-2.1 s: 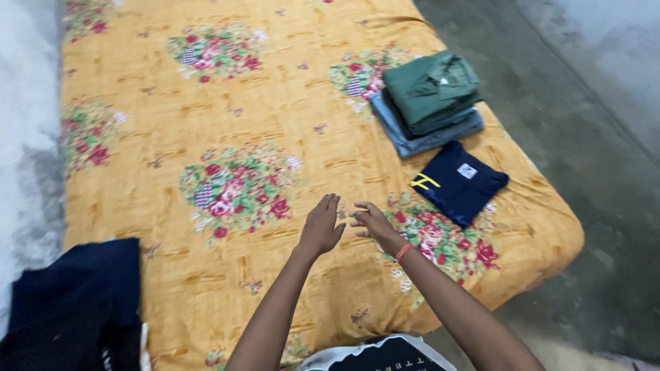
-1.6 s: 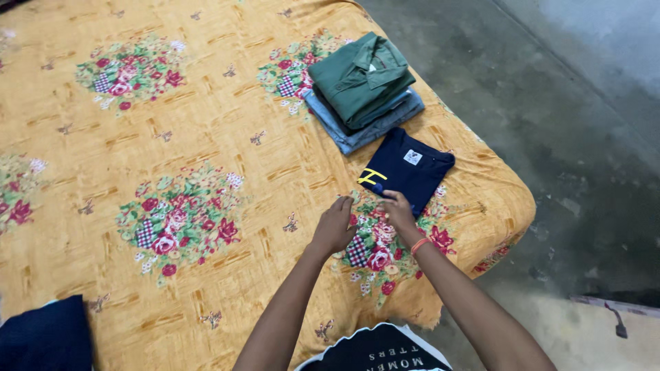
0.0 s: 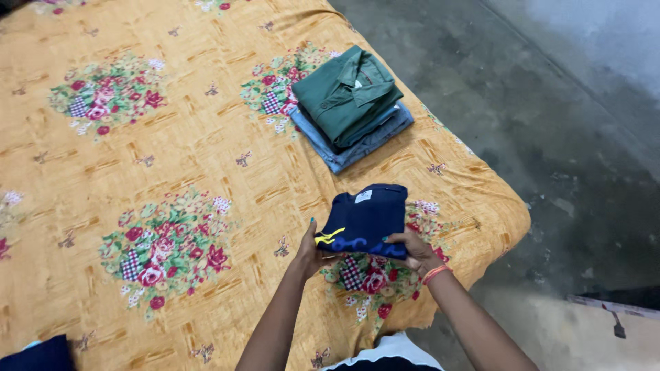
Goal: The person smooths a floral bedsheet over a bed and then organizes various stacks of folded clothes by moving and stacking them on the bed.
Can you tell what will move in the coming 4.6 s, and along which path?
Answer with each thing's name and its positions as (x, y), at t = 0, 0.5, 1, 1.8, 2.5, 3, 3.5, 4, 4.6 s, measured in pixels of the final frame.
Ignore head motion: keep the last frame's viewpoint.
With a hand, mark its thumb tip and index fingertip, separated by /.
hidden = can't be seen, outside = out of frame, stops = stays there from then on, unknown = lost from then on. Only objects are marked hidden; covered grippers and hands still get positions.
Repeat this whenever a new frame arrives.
navy T-shirt with yellow print: (365, 222) (288, 283) (149, 360) outside outside outside stops
left hand: (313, 222)/(337, 232) (257, 282)/(260, 273) outside/(121, 351) outside outside (95, 345)/(68, 325) (194, 295)/(178, 271) (278, 240)/(267, 216) (321, 177)/(311, 165)
right hand: (387, 240)/(382, 225) (322, 259)/(313, 259) (194, 328)/(184, 296) outside outside/(78, 359) (134, 323)/(135, 308) (207, 279)/(206, 272) (289, 231)/(284, 225) (343, 181)/(338, 178)

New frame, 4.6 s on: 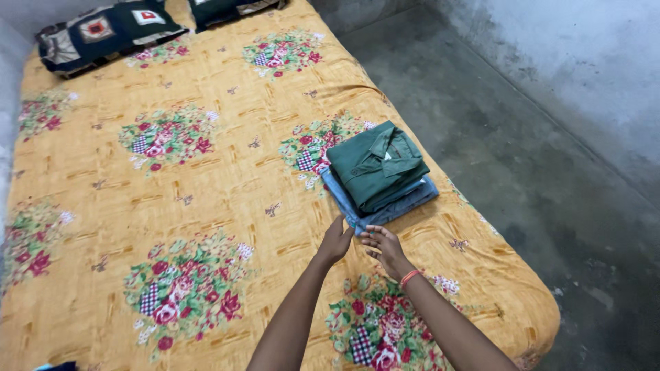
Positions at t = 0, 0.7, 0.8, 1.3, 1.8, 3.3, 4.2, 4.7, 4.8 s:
green collared shirt: (376, 163) (375, 165) (377, 165) (386, 206) (337, 284) outside outside outside outside
left hand: (353, 226)/(344, 213) (354, 206)/(355, 211) (357, 204)/(357, 209) (367, 245)/(368, 250) (277, 267)/(318, 273) outside outside outside outside/(110, 358)
right hand: (374, 233)/(368, 229) (376, 229)/(368, 227) (376, 224)/(366, 225) (391, 223)/(392, 219) (368, 285)/(362, 284) outside outside outside/(116, 351) (152, 360)/(145, 341)

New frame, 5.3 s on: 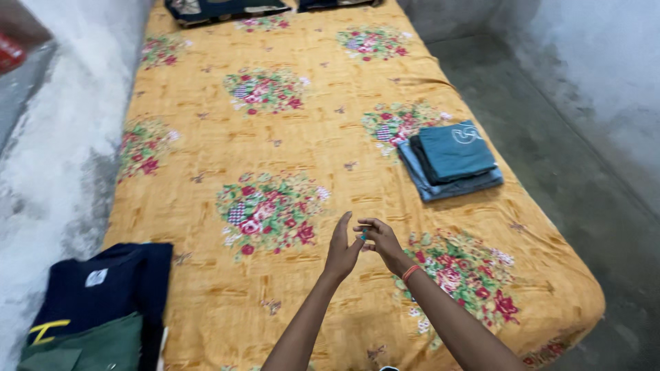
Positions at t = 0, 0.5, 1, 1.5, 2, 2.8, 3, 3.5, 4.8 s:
teal garment with white print: (456, 150) (456, 150) (456, 150) (458, 151) (434, 169) (316, 253) (282, 275) (124, 280) (84, 298)
left hand: (361, 237)/(347, 213) (416, 227)/(406, 205) (414, 216)/(407, 201) (406, 218)/(403, 209) (380, 220)/(386, 220) (274, 256)/(285, 249) (251, 290)/(252, 280) (118, 304)/(113, 294) (189, 271)/(174, 279)
right hand: (362, 232)/(359, 222) (438, 213)/(433, 210) (444, 190)/(441, 194) (452, 173)/(456, 177) (457, 174)/(446, 167) (350, 230)/(336, 228) (312, 242)/(306, 246) (162, 223)/(165, 226) (195, 248)/(193, 243)

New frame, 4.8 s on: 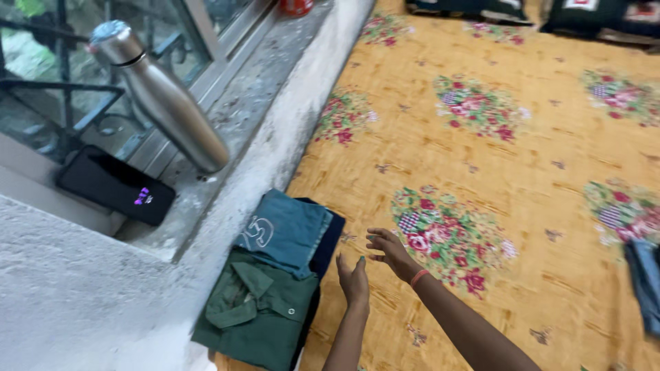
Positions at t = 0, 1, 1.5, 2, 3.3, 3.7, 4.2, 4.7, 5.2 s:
grey, white and black striped cloth: outside outside outside outside outside outside (546, 357) (451, 345) (359, 322)
left hand: (361, 259)/(340, 255) (549, 325)/(531, 295) (621, 355)/(602, 326) (629, 343)/(619, 322) (597, 335)/(590, 322) (576, 322)/(597, 337) (520, 353)/(519, 343) (421, 348)/(421, 322) (332, 322)/(332, 294)
right hand: (373, 240)/(369, 232) (582, 328)/(566, 317) outside/(655, 356) outside outside outside outside (481, 356)/(476, 332) (396, 333)/(389, 309)

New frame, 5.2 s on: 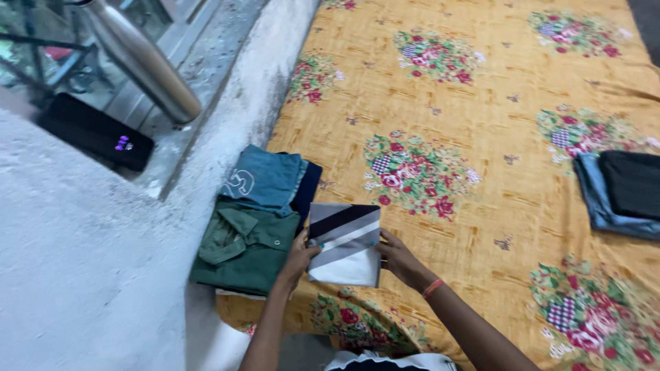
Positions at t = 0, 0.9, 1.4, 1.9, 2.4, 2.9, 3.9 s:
grey, white and black striped cloth: (344, 244) (269, 183) (268, 180) (261, 179) stops
dark grey pinstriped garment: (632, 183) (632, 183) (632, 183) (632, 183) (632, 183) (632, 183) (642, 198)
left hand: (321, 249)/(319, 227) (250, 181)/(252, 163) (250, 175)/(244, 154) (397, 231)/(401, 206) (484, 254)/(490, 231) (556, 257)/(561, 233) (539, 243)/(542, 232)
right hand: (376, 245)/(369, 230) (377, 219)/(371, 215) (388, 231)/(381, 228) (417, 242)/(411, 237) (497, 264)/(485, 258) (556, 260)/(547, 252) (596, 218)/(593, 225)

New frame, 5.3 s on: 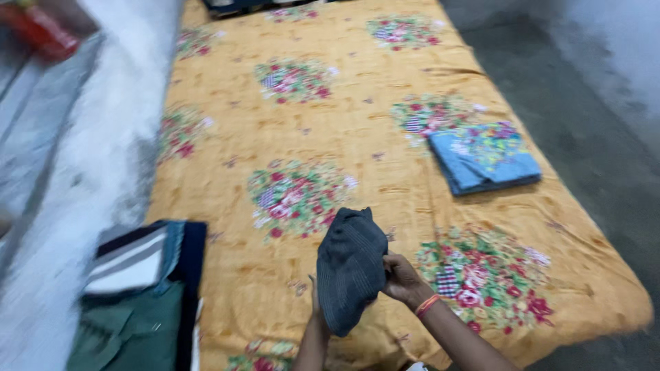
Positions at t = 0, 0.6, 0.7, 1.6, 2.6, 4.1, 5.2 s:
dark grey pinstriped garment: (350, 268) (251, 299) (240, 300) (136, 251) (128, 253) hidden hidden
left hand: (330, 271)/(356, 269) (215, 298)/(226, 287) (207, 301)/(216, 291) (116, 245)/(93, 227) (191, 245)/(173, 223) (429, 226)/(419, 211) (393, 217)/(398, 224)
right hand: (379, 262)/(379, 254) (289, 269)/(284, 272) (274, 272)/(272, 271) (175, 254)/(177, 258) (232, 248)/(234, 246) (451, 211)/(445, 217) (474, 177)/(476, 178)

